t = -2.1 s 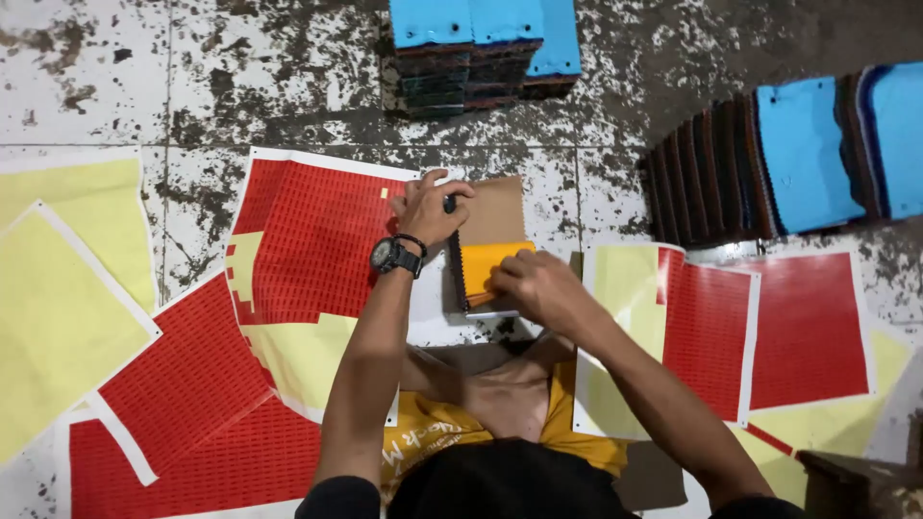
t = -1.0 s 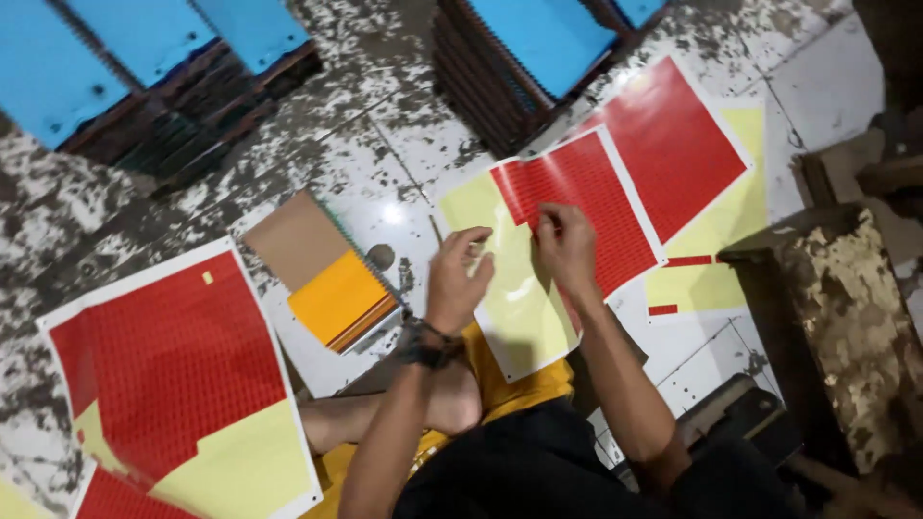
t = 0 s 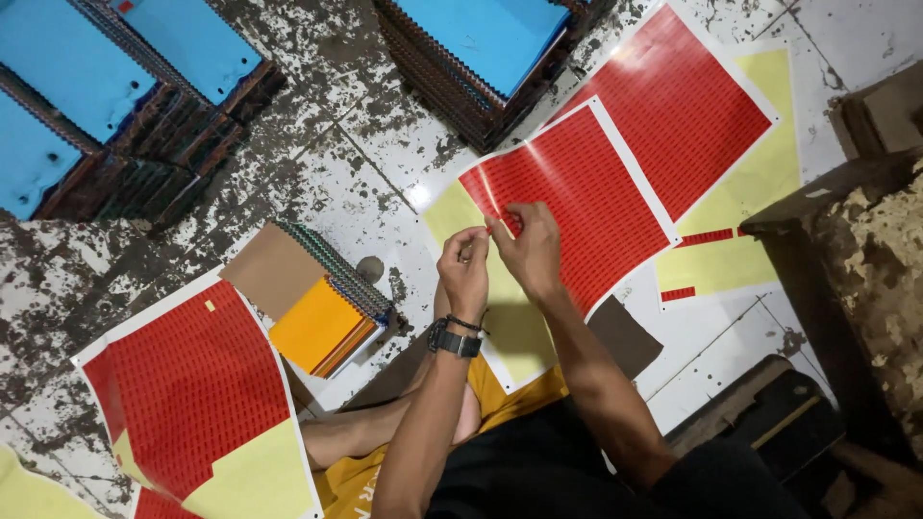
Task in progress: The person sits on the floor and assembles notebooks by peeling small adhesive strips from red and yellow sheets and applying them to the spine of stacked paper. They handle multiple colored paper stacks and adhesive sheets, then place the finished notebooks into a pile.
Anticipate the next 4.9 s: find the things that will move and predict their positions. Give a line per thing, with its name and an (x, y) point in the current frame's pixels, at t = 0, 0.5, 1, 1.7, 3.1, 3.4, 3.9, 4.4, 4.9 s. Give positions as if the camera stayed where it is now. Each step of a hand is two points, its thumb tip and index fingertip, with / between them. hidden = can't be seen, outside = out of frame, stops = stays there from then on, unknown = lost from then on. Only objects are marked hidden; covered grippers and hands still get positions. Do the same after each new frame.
small red sticker: (489, 222) (464, 213) (447, 213) (434, 209) (414, 209) (403, 219) (357, 223) hidden hidden
small red sticker: hidden hidden (474, 231) (446, 216) (428, 210) (416, 220) (377, 219) hidden hidden
small red sticker: hidden hidden hidden (464, 235) (450, 224) (436, 231) (400, 227) hidden hidden
small red sticker: hidden hidden hidden hidden (463, 237) (451, 243) (418, 239) hidden hidden
small red sticker: hidden hidden hidden hidden hidden (438, 280) (396, 285) (246, 368) hidden
left hand: (483, 237)/(482, 229) (487, 248)/(460, 217) (481, 244)/(444, 217) (473, 241)/(429, 213) (414, 233)/(411, 214) (404, 242)/(398, 223) (350, 251)/(357, 227) (177, 331)/(232, 307) (175, 343)/(224, 326)
right hand: (491, 223)/(506, 213) (488, 237)/(498, 231) (491, 230)/(502, 222) (488, 226)/(497, 219) (444, 274)/(458, 251) (477, 217)/(486, 206) (408, 315)/(417, 301) (253, 301)/(244, 295) (243, 330)/(238, 328)

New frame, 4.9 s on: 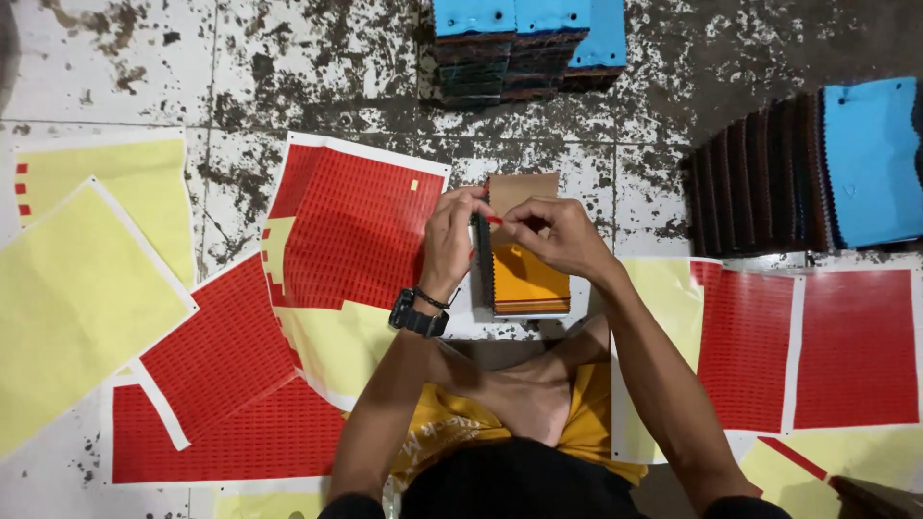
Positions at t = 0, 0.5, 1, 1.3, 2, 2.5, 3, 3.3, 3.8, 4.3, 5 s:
small red sticker: hidden hidden hidden hidden hidden hidden hidden hidden (483, 198) (506, 193) (500, 189)
small red sticker: (495, 219) (502, 191) (497, 187) hidden hidden hidden hidden hidden hidden hidden hidden
left hand: (464, 196)/(491, 214) (485, 216)/(491, 206) (486, 220)/(492, 210) (487, 212)/(498, 195) (471, 208)/(475, 172) (485, 207)/(494, 173) (477, 208)/(495, 196) (480, 205)/(496, 201) (463, 203)/(470, 165) (487, 205)/(499, 173) (478, 208)/(496, 196)
right hand: (508, 230)/(503, 225) (513, 193)/(509, 192) (512, 197)/(512, 200) (505, 198)/(507, 198) (514, 197)/(518, 196) (507, 207)/(504, 204) (509, 195)/(509, 199) (515, 196)/(518, 174) (518, 235)/(519, 222) (519, 201)/(514, 201) (521, 194)/(521, 180)

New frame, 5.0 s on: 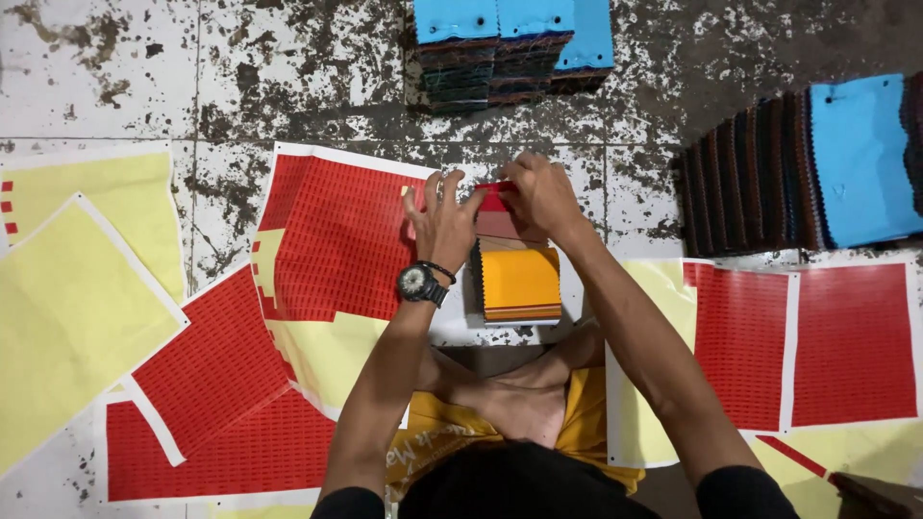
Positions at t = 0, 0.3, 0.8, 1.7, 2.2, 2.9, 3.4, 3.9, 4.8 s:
small red sticker: hidden hidden (485, 209) (488, 190) hidden hidden hidden hidden hidden
left hand: (463, 209)/(480, 196) (443, 205)/(459, 178) (470, 204)/(480, 175) (467, 211)/(486, 195) (465, 184)/(473, 170) (461, 199)/(471, 192) (470, 213)/(487, 194) (449, 181)/(458, 166) (457, 196)/(467, 191)
right hand: (506, 193)/(505, 179) (501, 201)/(508, 200) (497, 214)/(493, 212) (506, 192)/(503, 177) (502, 230)/(500, 216) (503, 196)/(500, 197) (510, 195)/(514, 176) (512, 223)/(517, 218) (498, 198)/(498, 200)

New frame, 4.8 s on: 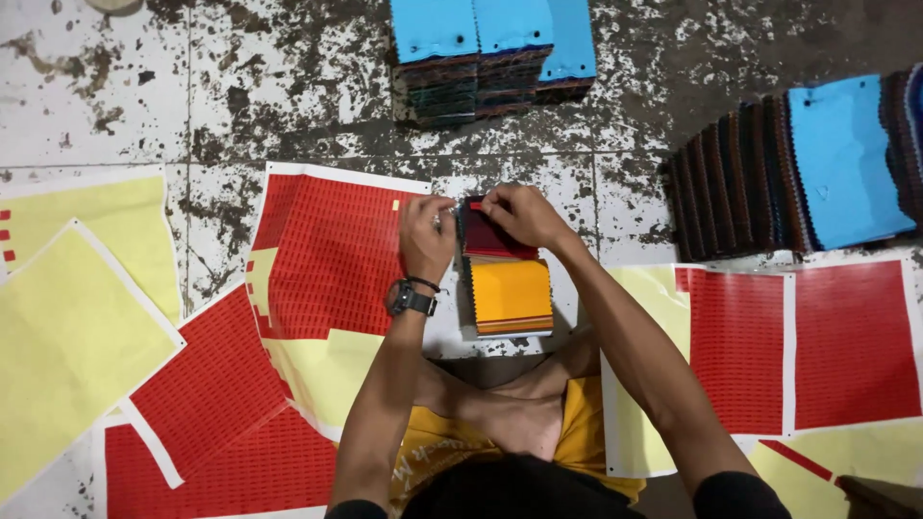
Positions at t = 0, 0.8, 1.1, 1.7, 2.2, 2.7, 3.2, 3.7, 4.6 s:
left hand: (443, 212)/(454, 207) (446, 219)/(459, 206) (466, 209)/(486, 201) (459, 204)/(478, 202) (465, 237)/(472, 194) (478, 241)/(490, 227) (479, 241)/(493, 223) (473, 236)/(492, 210) (658, 326)/(659, 307)
right hand: (485, 213)/(485, 214) (500, 200)/(505, 209) (503, 216)/(513, 216) (507, 262)/(471, 204) (497, 229)/(487, 195) (512, 291)/(495, 271) (513, 331)/(501, 302) (509, 331)/(502, 308) (674, 302)/(692, 301)

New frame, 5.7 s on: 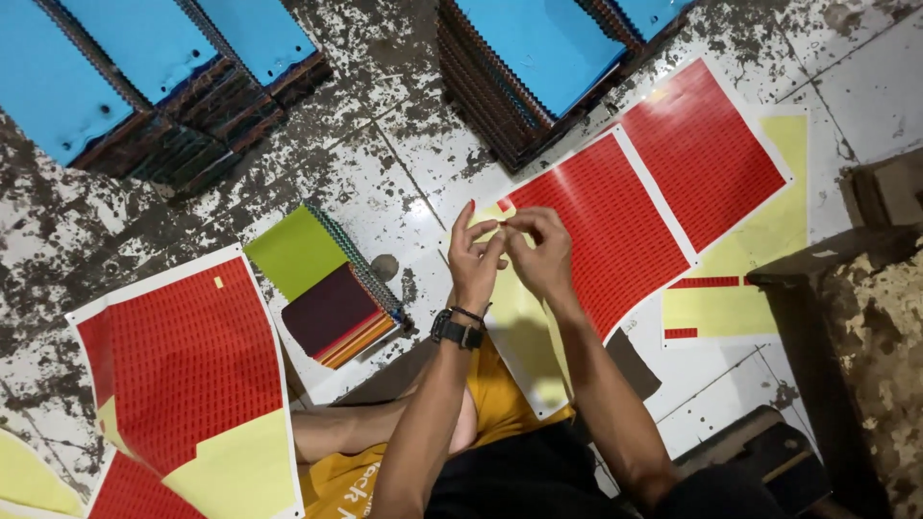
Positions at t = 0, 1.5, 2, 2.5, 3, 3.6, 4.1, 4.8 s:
fabric swatch book: (325, 285) (325, 285) (325, 285) (325, 285) (325, 285) (343, 284) (344, 281) (323, 292)
small red sticker: (470, 206) (470, 194) (384, 198) (169, 305) hidden hidden hidden (244, 272)
small red sticker: (502, 223) (493, 212) (425, 224) hidden hidden hidden hidden hidden
small red sticker: hidden (504, 239) (449, 244) hidden hidden hidden hidden hidden
small red sticker: hidden hidden hidden (217, 334) (257, 256) (271, 251) (259, 253) hidden
left hand: (502, 236)/(468, 204) (499, 242)/(464, 194) (446, 245)/(379, 199) (177, 347)/(224, 320) (240, 300)/(230, 284) (266, 291)/(270, 277) (264, 282)/(259, 258) (239, 290)/(215, 256)
right hand: (513, 235)/(508, 222) (519, 216)/(518, 210) (472, 219)/(468, 192) (240, 327)/(228, 325) (269, 255)/(268, 252) (281, 251)/(286, 248) (303, 239)/(286, 222) (269, 273)/(266, 265)

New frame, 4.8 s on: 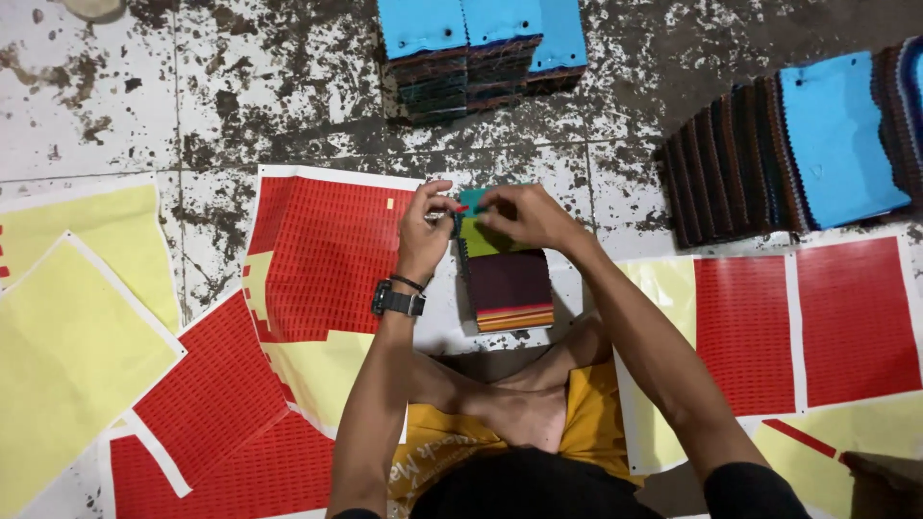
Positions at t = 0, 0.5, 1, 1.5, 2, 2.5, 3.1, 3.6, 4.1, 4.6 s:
small red sticker: hidden hidden hidden (462, 216) (478, 202) (475, 202) hidden hidden hidden hidden
left hand: (445, 221)/(450, 184) (444, 229)/(458, 201) (451, 221)/(470, 208) (438, 219)/(451, 182) (445, 221)/(460, 202) (451, 219)/(469, 209) (434, 220)/(447, 189) (459, 216)/(460, 182) (461, 219)/(457, 187) (455, 230)/(470, 213)
right hand: (483, 221)/(481, 213) (483, 203)/(482, 208) (498, 205)/(493, 185) (490, 241)/(487, 226) (489, 205)/(486, 209) (485, 214)/(492, 211) (505, 229)/(507, 220) (486, 220)/(482, 223) (480, 217)/(477, 219) (485, 206)/(485, 208)

